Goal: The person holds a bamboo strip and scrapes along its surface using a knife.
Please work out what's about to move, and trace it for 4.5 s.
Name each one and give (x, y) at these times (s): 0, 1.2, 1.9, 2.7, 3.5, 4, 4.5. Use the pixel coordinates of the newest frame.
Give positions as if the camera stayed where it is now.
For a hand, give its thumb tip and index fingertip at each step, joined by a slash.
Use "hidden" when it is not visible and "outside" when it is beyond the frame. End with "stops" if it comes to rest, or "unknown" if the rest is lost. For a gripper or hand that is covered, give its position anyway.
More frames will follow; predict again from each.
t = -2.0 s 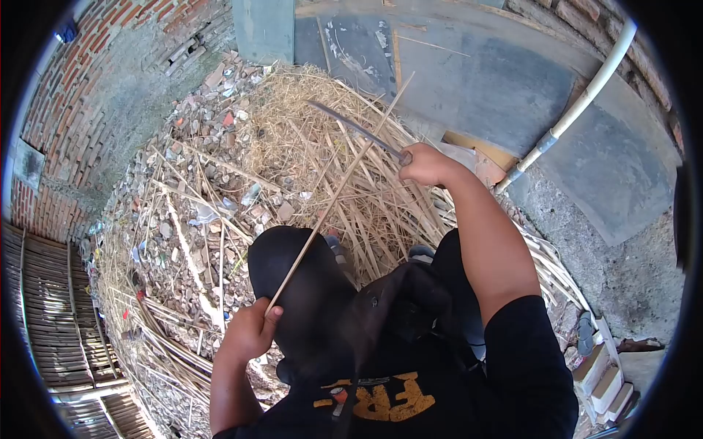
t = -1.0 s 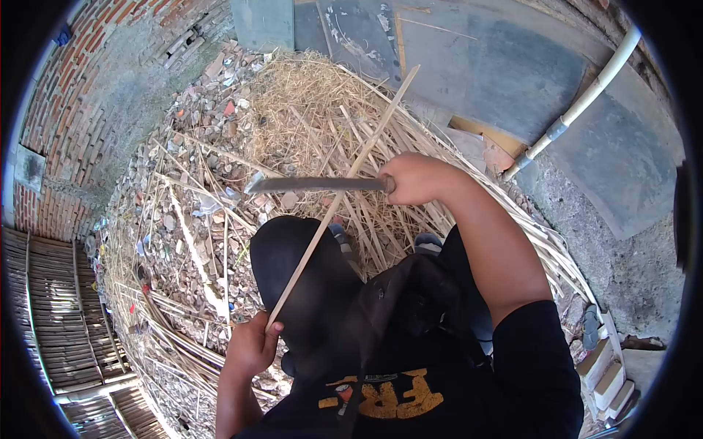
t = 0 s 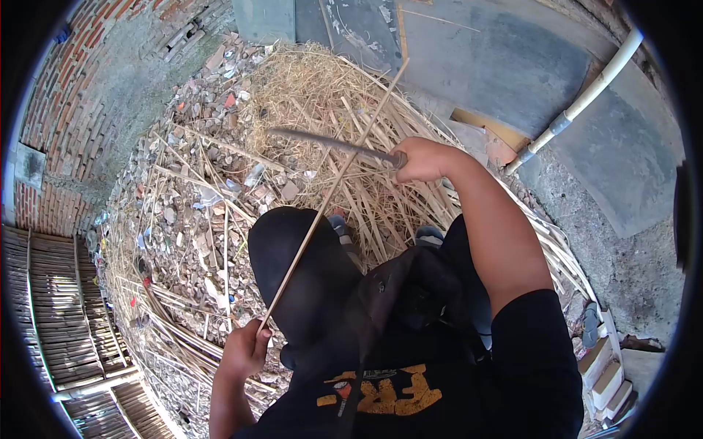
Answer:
long thin bamboo strip: (334, 188) (348, 182) (343, 179) (351, 170) (360, 170) (351, 162) (347, 162)
long dark-bladed knife: (342, 145) (353, 133) (395, 81) (394, 69) (334, 159) (341, 140) (369, 94)
left hand: (270, 331)/(263, 336) (271, 325)/(261, 329) (268, 323)/(259, 329) (270, 323)/(259, 323) (278, 300)/(270, 307) stops
right hand: (398, 182)/(398, 173) (418, 166)/(416, 153) (435, 134)/(434, 115) (433, 125)/(437, 107) (399, 185)/(397, 166) (397, 179)/(398, 165) (411, 141)/(413, 128)

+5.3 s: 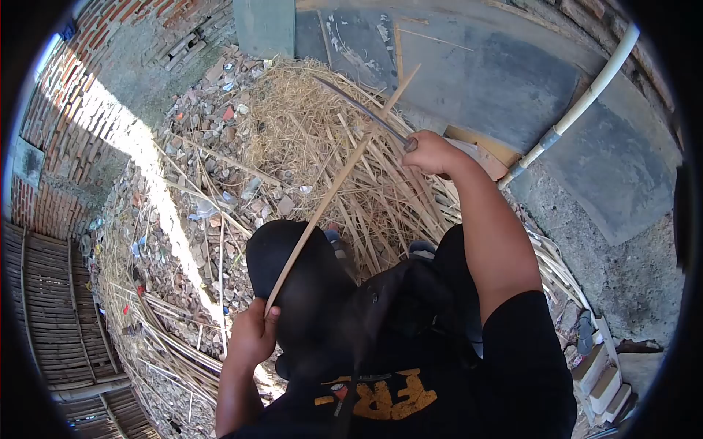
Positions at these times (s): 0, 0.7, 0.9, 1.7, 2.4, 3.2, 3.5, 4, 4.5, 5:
long thin bamboo strip: (341, 180) (348, 183) (347, 182) (346, 179) (338, 175) (348, 175) (350, 179) (344, 205) (347, 193) (348, 184)
long dark-bladed knife: (369, 114) (321, 173) (371, 106) (306, 214) (296, 200) (302, 215) (375, 100) (347, 147) (374, 86) (394, 66)
left hand: (277, 306)/(267, 317) (278, 306)/(269, 315) (276, 306)/(267, 315) (281, 301)/(273, 315) (277, 300)/(269, 313) (282, 300)/(271, 313) (279, 302)/(268, 314) (266, 342)/(263, 356) (263, 345)/(262, 352) (288, 337)/(284, 340)
right hand: (398, 171)/(404, 164) (379, 204)/(381, 184) (399, 167)/(402, 157) (371, 225)/(369, 205) (363, 220)/(363, 213) (372, 220)/(370, 205) (408, 151)/(413, 144) (400, 183)/(398, 164) (381, 159)/(386, 160) (381, 151)/(375, 146)

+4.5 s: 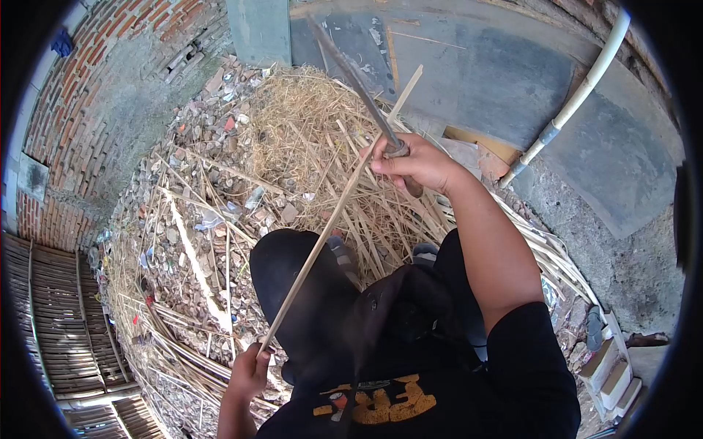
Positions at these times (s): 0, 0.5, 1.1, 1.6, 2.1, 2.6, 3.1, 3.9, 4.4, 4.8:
long thin bamboo strip: (343, 201) (343, 192) (334, 200) (333, 203) (335, 212) (339, 208) (338, 208) (333, 199) (313, 223) (325, 215)
long dark-bladed knife: (362, 93) (381, 72) (321, 161) (338, 136) (316, 186) (352, 130) (343, 144) (353, 126) (365, 117) (323, 185)
left hand: (267, 351)/(267, 358) (291, 344)/(288, 346) (282, 333)/(277, 346) (278, 333)/(273, 346) (278, 334)/(273, 345) (279, 334)/(272, 343) (277, 333)/(270, 345) (278, 331)/(271, 341) (249, 349)/(246, 356) (261, 343)/(269, 359)
right hand: (374, 166)/(379, 166) (372, 158)/(366, 153) (379, 194)/(383, 182) (392, 175)/(394, 165) (383, 200)/(383, 187) (408, 175)/(400, 164) (401, 179)/(393, 168) (403, 163)/(407, 150) (412, 157)/(411, 143) (379, 202)/(383, 185)

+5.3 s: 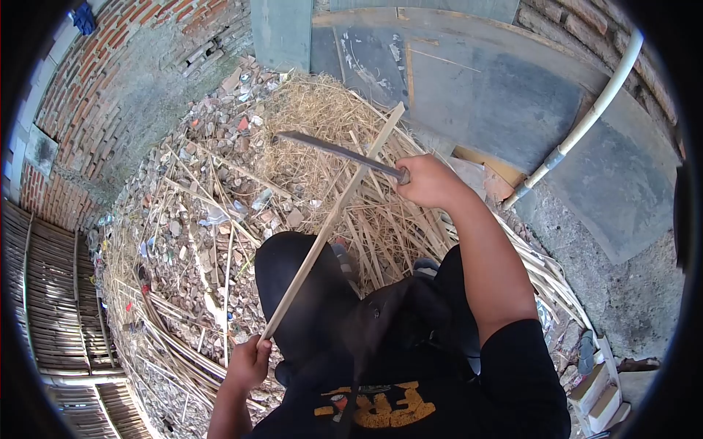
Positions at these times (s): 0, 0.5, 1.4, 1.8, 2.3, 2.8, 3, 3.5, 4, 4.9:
long thin bamboo strip: (334, 215) (331, 217) (343, 226) (341, 216) (343, 219) (340, 217) (335, 202) (338, 208) (340, 215) (341, 216)
long dark-bladed knife: (347, 155) (326, 193) (346, 182) (348, 180) (359, 163) (442, 94) (429, 90) (341, 171) (363, 140) (384, 126)
left hand: (268, 339)/(264, 350) (268, 342)/(267, 351) (267, 337)/(260, 346) (267, 337)/(264, 345) (266, 337)/(262, 345) (263, 339)/(259, 351) (271, 330)/(266, 341) (287, 324)/(269, 330) (283, 327)/(266, 330) (281, 328)/(270, 326)
right hand: (401, 190)/(397, 173) (395, 207)/(388, 198) (416, 195)/(408, 185) (419, 193)/(409, 181) (427, 182)/(420, 170) (445, 142)/(456, 134) (437, 144)/(448, 136) (394, 198)/(396, 190) (404, 176)/(400, 167) (405, 173)/(411, 162)

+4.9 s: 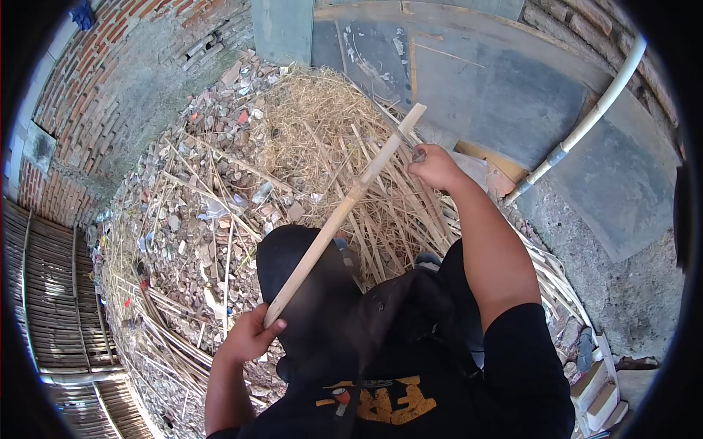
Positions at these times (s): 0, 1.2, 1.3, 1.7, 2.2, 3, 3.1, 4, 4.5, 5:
long thin bamboo strip: (345, 209) (340, 201) (340, 206) (345, 210) (348, 205) (352, 210) (351, 206) (346, 195) (345, 195) (337, 190)
long dark-bladed knife: (389, 119) (367, 149) (384, 134) (354, 172) (374, 140) (383, 147) (373, 143) (372, 130) (358, 138) (323, 179)
left hand: (285, 323)/(272, 321) (290, 318)/(273, 326) (286, 319)/(271, 325) (292, 317)/(275, 318) (291, 316)/(275, 317) (290, 316)/(278, 318) (289, 316)/(277, 318) (281, 294)/(271, 301) stops
right hand: (410, 166)/(415, 155) (415, 184)/(412, 170) (421, 174)/(419, 162) (407, 201)/(402, 194) (415, 176)/(410, 164) (416, 187)/(417, 175) (414, 184)/(413, 165) (406, 172)/(409, 163) (401, 181)/(402, 168) (382, 203)/(381, 190)

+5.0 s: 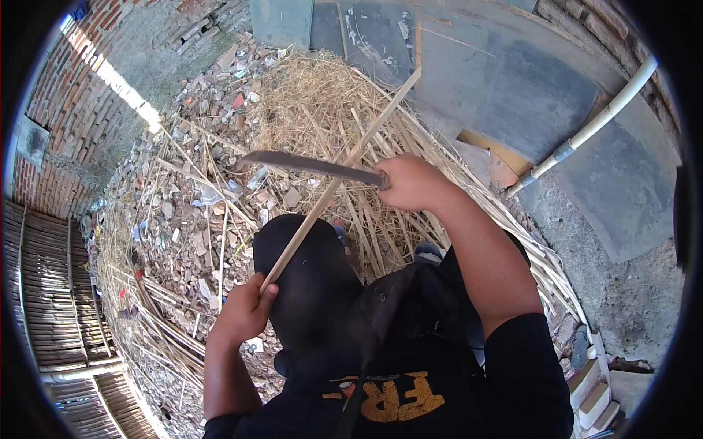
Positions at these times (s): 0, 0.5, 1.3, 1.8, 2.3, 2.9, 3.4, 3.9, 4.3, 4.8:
long thin bamboo strip: (338, 179) (345, 178) (343, 169) (340, 170) (333, 168) (313, 179) (337, 171) (347, 183) (353, 173) (346, 179)
long dark-bladed knife: (323, 167) (317, 174) (324, 161) (343, 135) (342, 158) (310, 186) (317, 205) (332, 166) (323, 199) (322, 183)
left hand: (276, 285)/(265, 296) (281, 284)/(269, 291) (279, 285)/(268, 289) (280, 286)/(267, 293) (278, 284)/(274, 294) (285, 315)/(263, 320) (291, 297)/(272, 309) (288, 300)/(269, 309) (286, 298)/(275, 307) (288, 298)/(270, 310)
right hand: (386, 194)/(385, 180) (385, 198)/(385, 187) (389, 187)/(388, 176) (399, 176)/(397, 161) (401, 186)/(405, 172) (379, 201)/(382, 183) (390, 207)/(385, 193) (393, 191)/(392, 183) (393, 201)/(391, 187) (389, 200)/(387, 190)

